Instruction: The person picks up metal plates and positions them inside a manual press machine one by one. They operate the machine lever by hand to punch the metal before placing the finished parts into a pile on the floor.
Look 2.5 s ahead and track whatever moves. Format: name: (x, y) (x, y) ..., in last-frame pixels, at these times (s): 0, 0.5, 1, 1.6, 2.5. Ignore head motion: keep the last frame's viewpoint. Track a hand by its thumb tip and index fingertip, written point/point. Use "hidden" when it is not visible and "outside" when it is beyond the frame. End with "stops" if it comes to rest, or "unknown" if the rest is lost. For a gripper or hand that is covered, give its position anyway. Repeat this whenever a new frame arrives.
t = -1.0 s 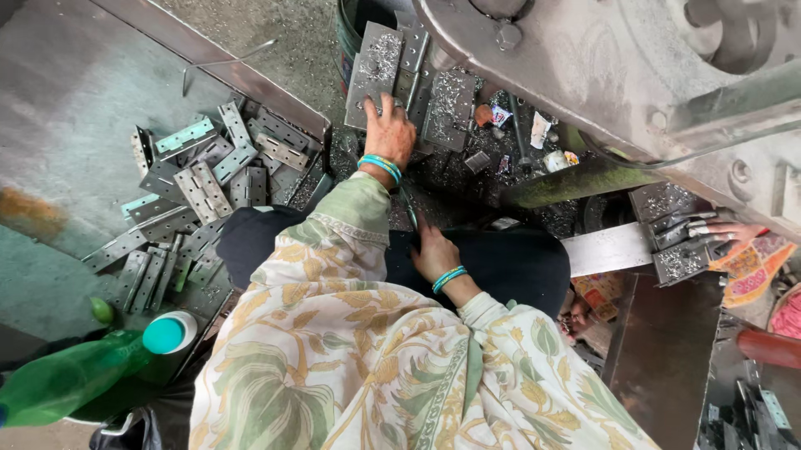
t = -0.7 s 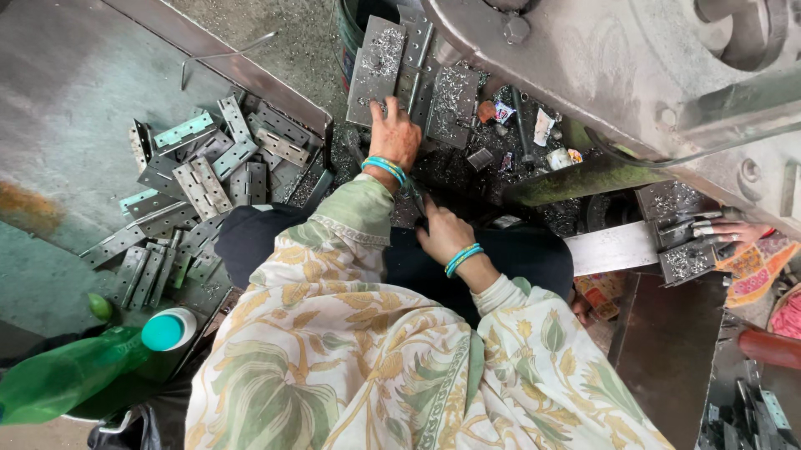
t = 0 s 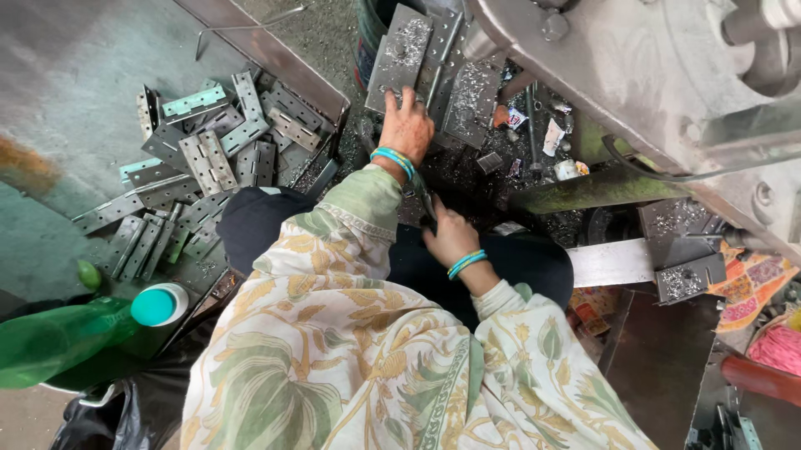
dark metal hinge plate: (425, 198) (426, 195) (425, 207) (423, 210) (415, 218)
left hand: (420, 128)/(417, 119) (422, 125)/(417, 119) (420, 125)/(418, 118) (421, 106)/(417, 102) (427, 100)/(423, 81)
right hand: (423, 233)/(435, 197) (426, 231)/(437, 194) (422, 239)/(434, 202) (423, 239)/(431, 202) (412, 251)/(422, 214)

